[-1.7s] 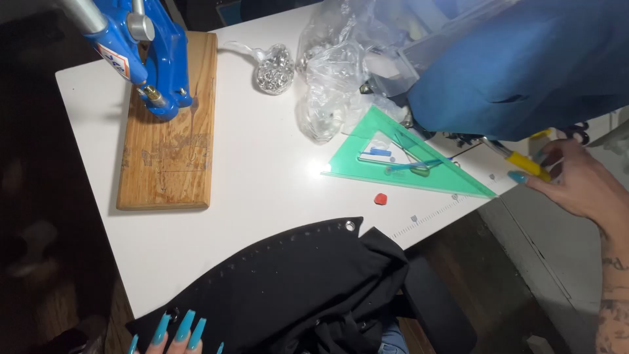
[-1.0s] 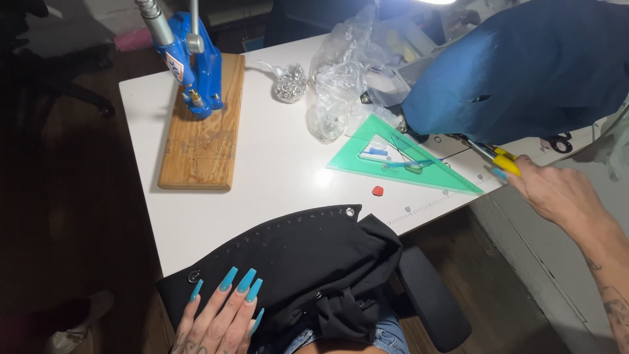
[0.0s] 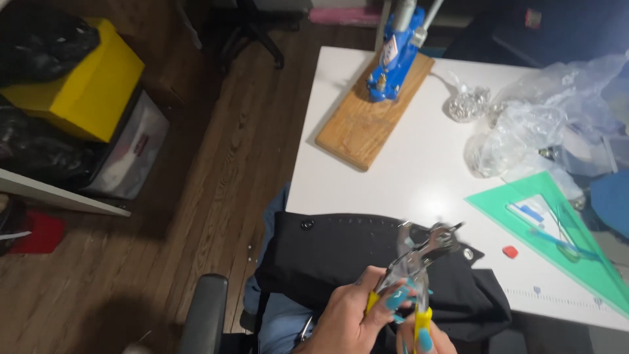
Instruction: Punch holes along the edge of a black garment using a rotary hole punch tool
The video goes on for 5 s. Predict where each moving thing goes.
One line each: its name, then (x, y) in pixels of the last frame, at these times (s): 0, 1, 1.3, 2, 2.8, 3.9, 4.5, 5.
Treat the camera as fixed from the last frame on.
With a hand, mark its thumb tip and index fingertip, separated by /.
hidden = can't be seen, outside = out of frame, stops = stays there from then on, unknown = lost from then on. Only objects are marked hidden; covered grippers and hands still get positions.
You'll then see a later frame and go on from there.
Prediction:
rotary hole punch with yellow handles: (414, 267) (441, 292) (450, 301) (448, 306) (482, 326) (506, 252) (493, 255) (494, 260)
black garment: (369, 264) (369, 264) (369, 264) (369, 264) (369, 264) (386, 276) (390, 272) (389, 271)
left hand: (397, 293)/(399, 283) (400, 302)/(405, 306) (421, 317)/(421, 327) (414, 312)/(405, 331) (470, 332)/(451, 323) (435, 227)/(443, 216) (437, 223)/(447, 207) (443, 223)/(449, 209)
right hand: (417, 324)/(412, 347) (474, 277)/(444, 260) (473, 299)/(474, 275) (483, 290)/(459, 277) (423, 322)/(416, 294) (575, 255)/(540, 221) (549, 255)/(527, 224) (543, 265)/(523, 227)

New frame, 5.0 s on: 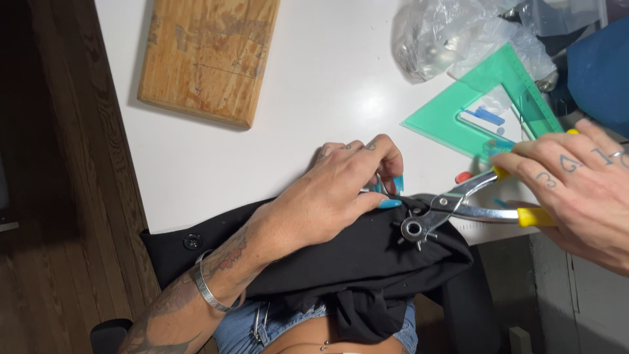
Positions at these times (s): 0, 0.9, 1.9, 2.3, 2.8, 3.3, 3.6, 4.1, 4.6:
rotary hole punch with yellow handles: (459, 205) (474, 216) (502, 230) (508, 243) (503, 241) (501, 238) (489, 237) (483, 255) (489, 244)
black garment: (329, 264) (327, 271) (332, 270) (317, 268) (303, 276) (303, 276) (303, 275) (304, 277) (296, 283)
left hand: (388, 200)/(394, 179) (402, 196)/(402, 202) (400, 247)/(400, 234) (404, 224)/(401, 240) (400, 217)/(375, 232) (395, 214)/(387, 231) (397, 215)/(390, 231) (396, 218)/(389, 232) (391, 225)/(390, 235)
right hand: (522, 200)/(498, 156) (528, 224)/(508, 174) (544, 248)/(512, 213) (533, 274)/(498, 227) (530, 272)/(490, 228) (527, 270)/(495, 228) (510, 269)/(490, 248) (489, 296)/(511, 284) (537, 264)/(535, 247)

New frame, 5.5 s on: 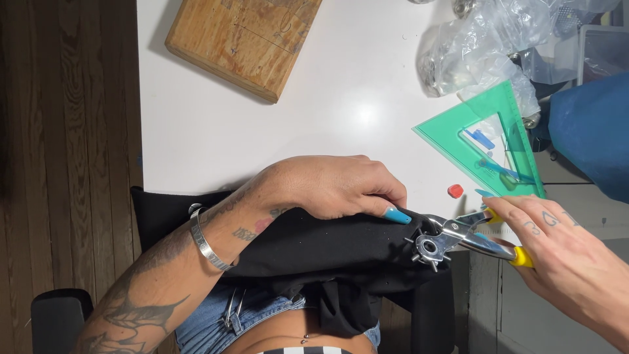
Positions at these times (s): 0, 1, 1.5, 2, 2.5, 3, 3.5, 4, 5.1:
rotary hole punch with yellow handles: (464, 233) (459, 236) (457, 226) (460, 230) (451, 219) (460, 214) (450, 221) (445, 219) (446, 216)
black garment: (314, 252) (319, 250) (319, 252) (309, 249) (308, 247) (310, 248) (309, 248) (308, 247) (302, 248)
left hand: (390, 214)/(389, 222) (393, 209)/(402, 218) (393, 209)/(399, 217) (375, 208)/(379, 218) (379, 207)/(381, 214) (382, 210)/(385, 219) (380, 207)/(380, 215) (379, 205)/(382, 215) (361, 213)/(363, 215)
right hand: (526, 258)/(488, 201) (487, 242)/(502, 223) (504, 216)/(513, 211) (512, 248)/(486, 203) (490, 243)/(478, 193) (513, 235)/(493, 177) (501, 234)/(477, 185) (499, 236)/(483, 195) (492, 229)/(473, 181)

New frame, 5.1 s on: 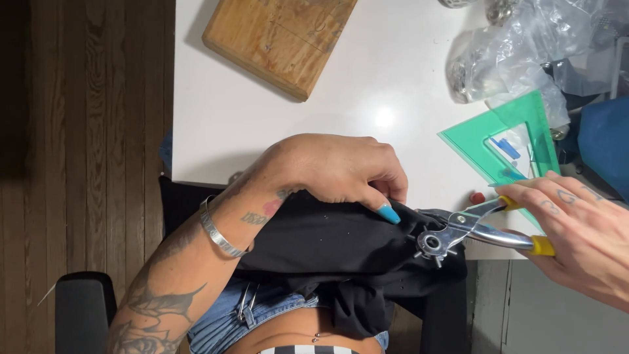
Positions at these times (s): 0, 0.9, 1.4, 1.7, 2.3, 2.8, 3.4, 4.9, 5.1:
rotary hole punch with yellow handles: (471, 224) (463, 214) (460, 219) (459, 218) (463, 212) (458, 210) (456, 199) (458, 191) (441, 189)
black garment: (329, 246) (325, 247) (326, 246) (326, 244) (328, 248) (322, 246) (319, 245) (357, 258) (350, 252)
left hand: (392, 216)/(392, 218) (382, 214)/(394, 216) (381, 210)/(393, 217) (382, 211)/(393, 218) (361, 220)/(372, 213) (365, 204)/(361, 202) (358, 199)/(372, 205) (389, 221)/(395, 223) (381, 213)/(385, 218)
right hand: (518, 241)/(502, 190) (536, 214)/(496, 177) (525, 231)/(490, 186) (518, 222)/(495, 189) (515, 187)/(521, 193) (524, 214)/(498, 186) (516, 212)/(479, 161) (518, 196)/(486, 145) (490, 196)/(465, 143)

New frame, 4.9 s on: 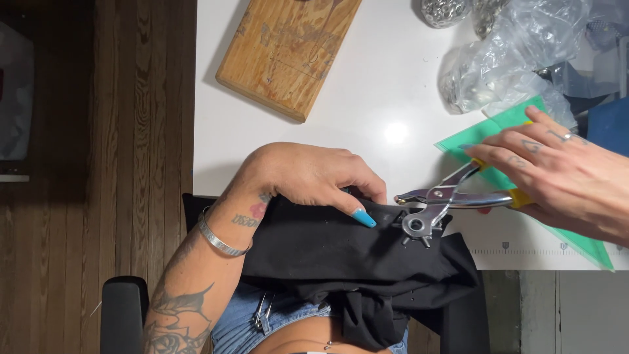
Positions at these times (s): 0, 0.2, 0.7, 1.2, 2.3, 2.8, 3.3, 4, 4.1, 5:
rotary hole punch with yellow handles: (449, 195) (433, 194) (435, 202) (434, 201) (435, 208) (433, 201) (442, 184) (410, 191) (411, 191) (423, 193)
black garment: (339, 256) (335, 251) (333, 252) (325, 252) (315, 253) (307, 255) (306, 254) stops
left hand: (366, 221)/(375, 224) (361, 215)/(368, 220) (359, 211)/(370, 208) (354, 207)/(368, 193) (330, 222)/(357, 190) (328, 217)/(341, 196) (327, 216)/(343, 195) (327, 218)/(344, 198) (327, 219)/(343, 197) (327, 219)/(346, 203)
right hand: (511, 198)/(470, 149) (482, 199)/(449, 148) (498, 206)/(454, 164) (501, 209)/(463, 172) (470, 199)/(471, 178) (455, 183)/(456, 164) (474, 194)/(457, 144) (447, 211)/(421, 148) (448, 210)/(425, 152) (466, 208)/(444, 166)

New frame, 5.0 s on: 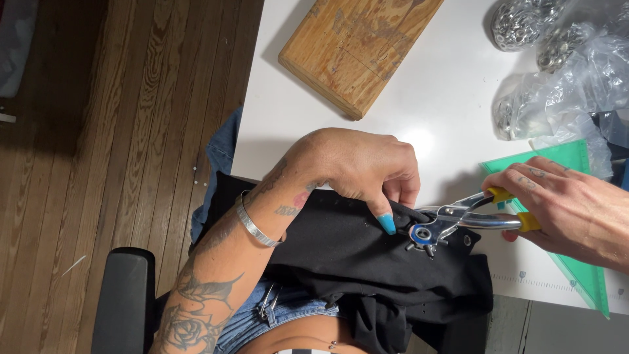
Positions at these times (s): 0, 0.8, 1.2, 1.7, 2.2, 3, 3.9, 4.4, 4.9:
rotary hole punch with yellow handles: (461, 213) (464, 216) (463, 214) (453, 207) (450, 210) (451, 214) (464, 223) (550, 218) (550, 307)
black garment: (350, 256) (336, 258) (330, 258) (333, 259) (345, 262) (343, 262) (340, 262) (348, 303) (346, 293)
left hand: (382, 227)/(401, 213) (364, 225)/(374, 203) (365, 224)/(374, 205) (367, 225)/(386, 206) (375, 226)/(391, 214) (375, 226)/(391, 218) (377, 229)/(385, 218) (261, 166)/(243, 131) (222, 296)/(154, 315)
right hand: (503, 235)/(490, 191) (509, 215)/(504, 208) (494, 234)/(482, 178) (490, 231)/(476, 173) (506, 232)/(470, 178) (504, 231)/(479, 187) (496, 227)/(480, 193) (557, 242)/(550, 198) (520, 324)/(516, 285)

